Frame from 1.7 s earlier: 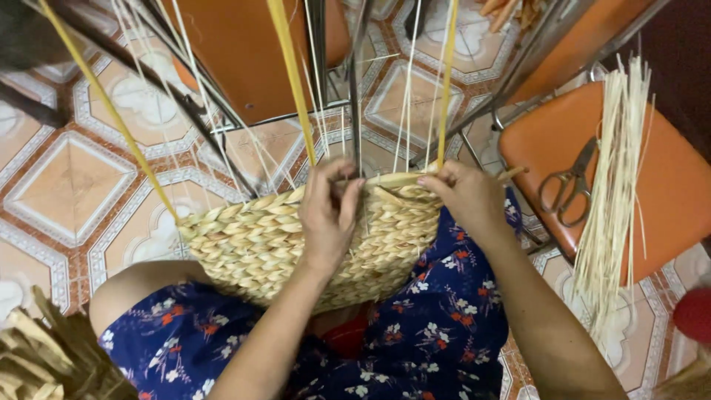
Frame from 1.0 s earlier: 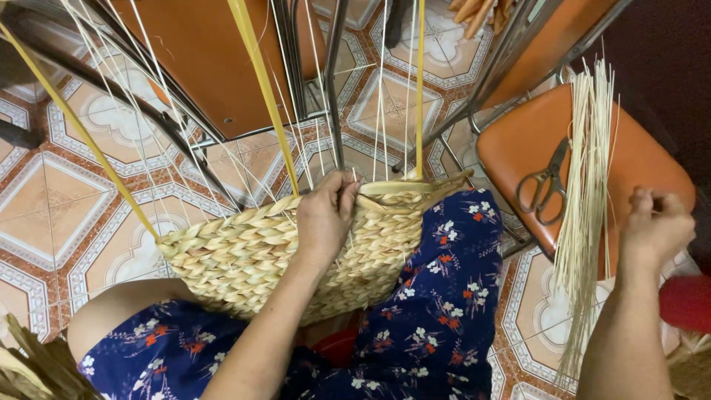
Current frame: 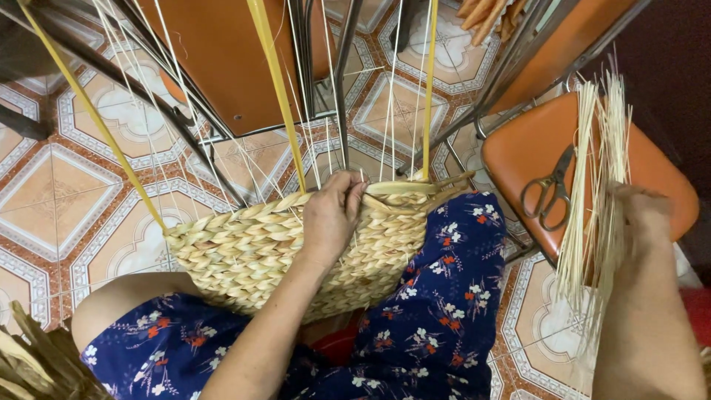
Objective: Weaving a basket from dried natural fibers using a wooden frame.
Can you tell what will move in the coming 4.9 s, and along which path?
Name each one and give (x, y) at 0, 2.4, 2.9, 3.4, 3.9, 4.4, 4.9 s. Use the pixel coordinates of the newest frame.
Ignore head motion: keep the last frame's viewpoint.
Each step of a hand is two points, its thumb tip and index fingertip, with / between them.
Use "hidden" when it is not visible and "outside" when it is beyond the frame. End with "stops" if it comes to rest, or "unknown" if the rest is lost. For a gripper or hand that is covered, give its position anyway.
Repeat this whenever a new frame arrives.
woven basket on yellow frame: (302, 242) (294, 248) (297, 256) stops
bunch of thin pale reeds: (613, 194) (680, 55) (376, 166) (355, 183) (323, 195) (332, 194) (306, 200)
left hand: (365, 186)/(360, 192) (355, 207)/(364, 198) (368, 244)/(380, 228) (331, 264)/(338, 256) (315, 264)/(316, 255) stops
right hand: (617, 185)/(610, 188) (708, 153)/(686, 142) (378, 237)/(361, 218) (362, 229)/(352, 215) (326, 235)/(322, 233) (363, 138)/(352, 132) (327, 86)/(329, 102)

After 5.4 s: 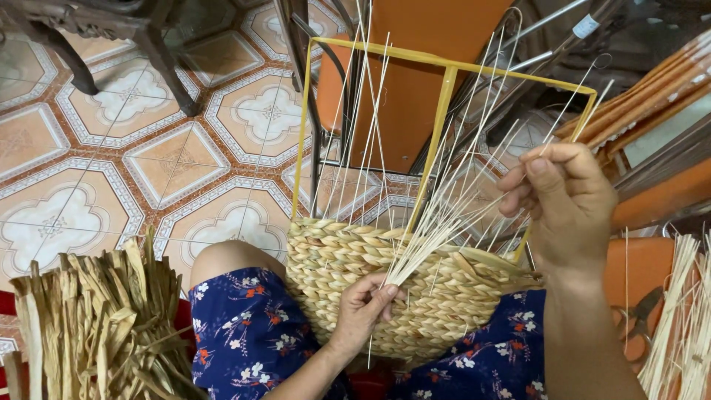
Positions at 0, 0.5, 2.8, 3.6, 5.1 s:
woven basket on yellow frame: (397, 280) (397, 280) (407, 266) (415, 264) (408, 271)
single thin pale reed: (517, 187) (509, 191) hidden (534, 244) (503, 160)
left hand: (393, 290)/(398, 281) (387, 287)/(391, 275) (460, 254)/(476, 252) (445, 253)/(461, 255) (479, 245)/(476, 240)
right hand: (541, 158)/(526, 165) (507, 164)/(495, 158) unknown

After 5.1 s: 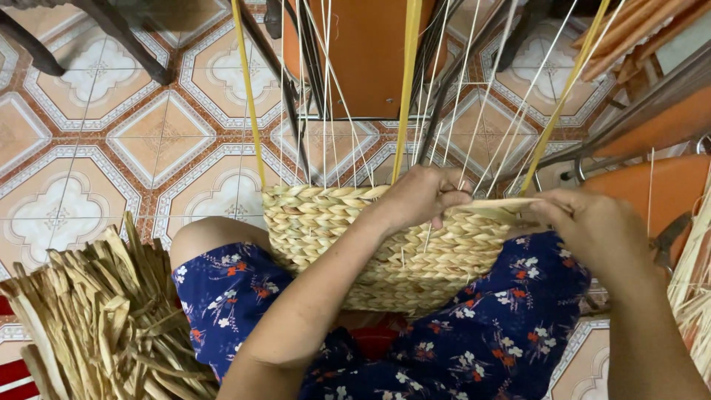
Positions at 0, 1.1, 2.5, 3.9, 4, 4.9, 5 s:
single thin pale reed: (489, 94) (567, 127) hidden hidden hidden hidden hidden
left hand: (467, 198)/(465, 192) (477, 188)/(481, 184) (476, 185)/(467, 188) (494, 196)/(490, 186) (495, 187)/(491, 187) stops
right hand: (532, 216)/(534, 217) (530, 204)/(534, 189) (521, 182)/(538, 153) (498, 235)/(508, 228) (498, 245)/(504, 240) (541, 202)/(526, 198) (539, 207)/(528, 196)

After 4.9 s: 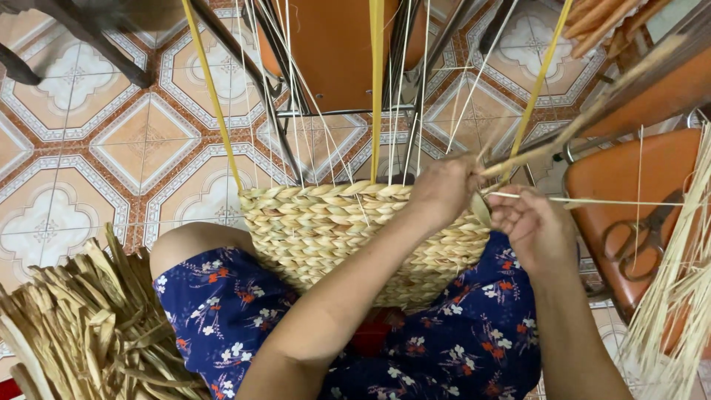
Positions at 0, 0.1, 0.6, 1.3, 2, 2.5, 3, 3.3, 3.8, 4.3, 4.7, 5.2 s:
left hand: (477, 179)/(478, 179) (473, 180)/(476, 180) (496, 182)/(499, 180) (508, 198)/(495, 185) (492, 185)/(491, 185) (505, 176)/(501, 171) (516, 181)/(513, 175) (506, 184)/(510, 178) (502, 160)/(494, 165) (464, 211)/(471, 199) (479, 174)/(480, 170) (475, 190)/(466, 174)
right hand: (521, 192)/(506, 188) (519, 197)/(508, 186) (518, 197)/(525, 198) (546, 185)/(557, 175) (534, 144)/(519, 144) (536, 174)/(536, 171) (525, 207)/(526, 195) (511, 183)/(507, 177) (510, 184)/(508, 171) (500, 191)/(496, 172) (495, 172)/(491, 168) (489, 176)/(481, 170)

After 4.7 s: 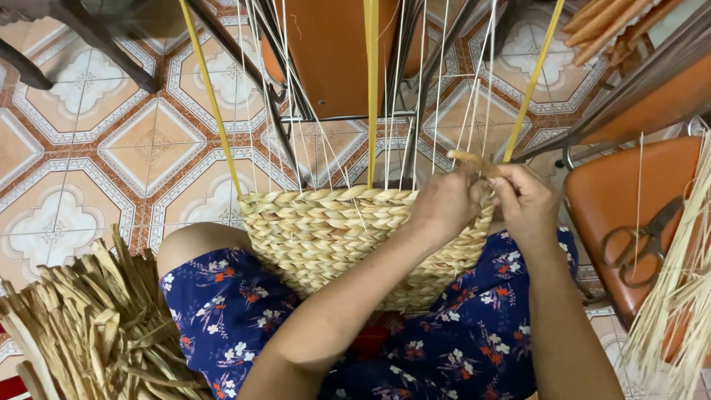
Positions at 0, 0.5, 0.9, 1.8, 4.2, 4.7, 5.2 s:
woven basket on yellow frame: (367, 239) (369, 237) (366, 237) (368, 239) hidden (392, 240) (369, 251)
flat dried fiber strand: hidden hidden hidden hidden (69, 373) outside (310, 235)
left hand: (479, 179)/(481, 175) (475, 194)/(466, 178) (475, 221)/(472, 185) (471, 186)/(464, 188) (36, 294)/(21, 291) outside (437, 246)/(439, 228)
right hand: (495, 177)/(491, 173) (489, 180)/(481, 174) (495, 176)/(493, 164) (481, 183)/(477, 174) unknown

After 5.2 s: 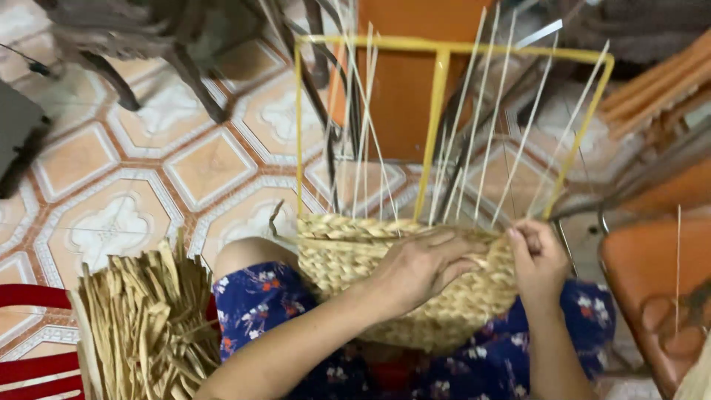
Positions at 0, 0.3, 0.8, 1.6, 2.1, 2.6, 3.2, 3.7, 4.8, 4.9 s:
flat dried fiber strand: (361, 247) (367, 263) (373, 261) (361, 266) (365, 270) (359, 275) (363, 281) (361, 271) (342, 264) (318, 252)
left hand: (478, 270)/(481, 255) (495, 254)/(495, 250) (501, 242)/(500, 228) (459, 250)/(469, 244) (470, 248)/(478, 223) (476, 232)/(478, 228) (454, 233)/(449, 233) (461, 246)/(458, 231) (335, 272)/(327, 251) (405, 284)/(399, 253)
right hand: (514, 233)/(517, 228) (516, 243)/(518, 237) (516, 256)/(520, 251) (528, 235)/(522, 228) (500, 231)/(499, 224) (507, 230)/(507, 222) (493, 230)/(491, 226) (496, 238)/(490, 228) (488, 238)/(476, 223) (488, 237)/(476, 223)

